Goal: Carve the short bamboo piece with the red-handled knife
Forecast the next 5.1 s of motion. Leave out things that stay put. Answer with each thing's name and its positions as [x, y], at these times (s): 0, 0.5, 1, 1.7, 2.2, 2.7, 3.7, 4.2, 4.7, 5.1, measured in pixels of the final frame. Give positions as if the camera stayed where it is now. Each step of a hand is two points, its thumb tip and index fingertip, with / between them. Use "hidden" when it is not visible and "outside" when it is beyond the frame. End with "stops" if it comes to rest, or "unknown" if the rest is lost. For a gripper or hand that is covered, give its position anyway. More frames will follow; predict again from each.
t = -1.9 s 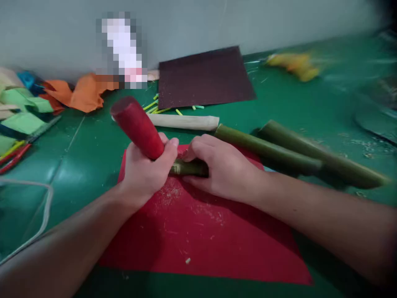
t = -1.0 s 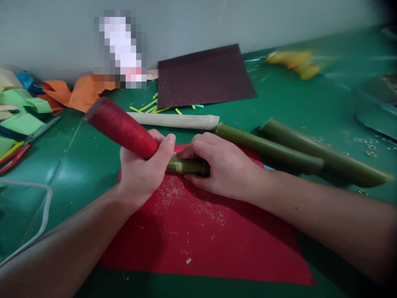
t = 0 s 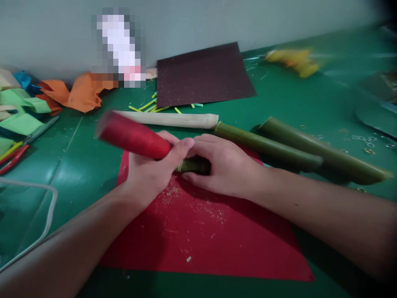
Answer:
red-handled carving knife: [143, 142] [161, 141] [152, 137] [131, 140] [135, 130] [155, 148] [263, 128] [269, 125] [242, 127] [234, 116]
short green bamboo piece: [187, 166] [194, 166] [194, 163] [185, 162] [186, 158] [204, 156] [194, 155] [192, 155] [190, 158] [189, 158]
left hand: [188, 140]/[181, 151] [194, 149]/[177, 168] [192, 144]/[179, 163] [181, 130]/[175, 143] [179, 127]/[175, 139] [197, 142]/[191, 141] [184, 153]/[185, 153] [193, 160]/[192, 159] [195, 159]/[187, 160] [195, 159]/[186, 159]
right hand: [186, 172]/[190, 166] [187, 171]/[197, 166] [188, 168]/[196, 164] [190, 166]/[190, 160] [196, 161]/[186, 148] [191, 159]/[182, 141] [203, 128]/[211, 134] [198, 135]/[210, 146] [191, 143]/[198, 154] [190, 138]/[194, 146]

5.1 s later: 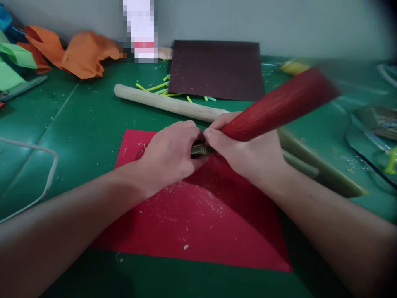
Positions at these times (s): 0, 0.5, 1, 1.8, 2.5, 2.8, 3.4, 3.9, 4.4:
red-handled carving knife: [264, 114] [259, 105] [257, 105] [264, 114] [271, 117] [264, 119] [265, 121] [271, 121] [262, 117]
right hand: [207, 130]/[211, 138] [205, 122]/[213, 136] [204, 126]/[213, 138] [207, 131]/[216, 143] [209, 128]/[217, 142] [206, 130]/[216, 142] [207, 131]/[215, 143] [205, 135]/[216, 149] [205, 135]/[215, 147]

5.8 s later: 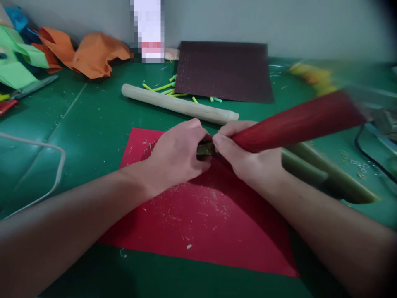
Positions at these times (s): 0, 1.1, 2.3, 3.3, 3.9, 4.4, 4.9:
red-handled carving knife: [282, 127] [274, 129] [275, 137] [275, 136] [277, 134] [278, 135] [284, 137]
right hand: [213, 135]/[223, 150] [207, 141]/[219, 153] [209, 142]/[220, 156] [210, 142]/[222, 157] [211, 142]/[222, 156] stops

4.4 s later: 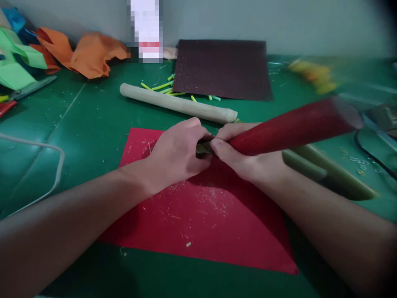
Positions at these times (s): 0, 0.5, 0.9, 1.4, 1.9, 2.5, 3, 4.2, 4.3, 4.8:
red-handled carving knife: [276, 132] [281, 134] [290, 125] [286, 130] [275, 136] [275, 134] [275, 132] [292, 120] [282, 123] [265, 123]
right hand: [213, 141]/[223, 156] [212, 139]/[224, 155] [215, 134]/[224, 149] [214, 134]/[223, 146] [208, 143]/[221, 154] [210, 143]/[223, 154] [211, 143]/[224, 156] [215, 132]/[226, 146] [213, 137]/[226, 150] [208, 146]/[223, 153]

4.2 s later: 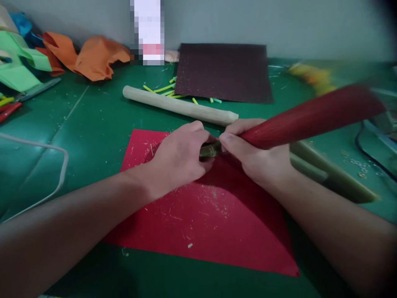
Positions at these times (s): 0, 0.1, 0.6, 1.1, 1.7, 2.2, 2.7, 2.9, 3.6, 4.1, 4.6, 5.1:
red-handled carving knife: [292, 123] [282, 126] [265, 126] [281, 115] [275, 121] [268, 127] [276, 125] [266, 132] [269, 138] [283, 128] [297, 125] [269, 143]
right hand: [216, 134]/[227, 148] [214, 139]/[227, 152] [209, 148]/[224, 155] [215, 133]/[226, 142] [213, 135]/[225, 145] [209, 145]/[220, 153] [213, 141]/[225, 152] [208, 149]/[220, 157] [212, 150]/[224, 163] [211, 142]/[227, 155] [218, 136]/[227, 150] [209, 152]/[221, 162]

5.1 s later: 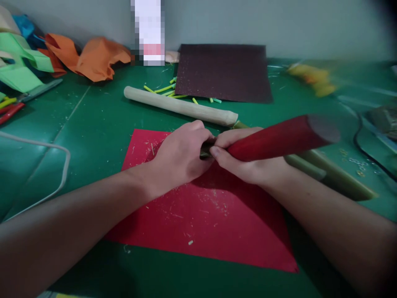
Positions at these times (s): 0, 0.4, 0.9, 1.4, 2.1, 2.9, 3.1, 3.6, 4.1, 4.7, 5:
red-handled carving knife: [268, 142] [279, 134] [290, 130] [273, 141] [278, 139] [287, 129] [271, 143] [284, 131] [292, 130] [269, 140] [285, 127]
right hand: [209, 150]/[221, 160] [213, 143]/[226, 157] [219, 135]/[228, 149] [212, 144]/[223, 156] [213, 142]/[222, 154] [218, 137]/[228, 151] [211, 151]/[224, 162] [212, 141]/[228, 154] [219, 135]/[229, 146] [208, 149]/[221, 158] [213, 138]/[229, 151]

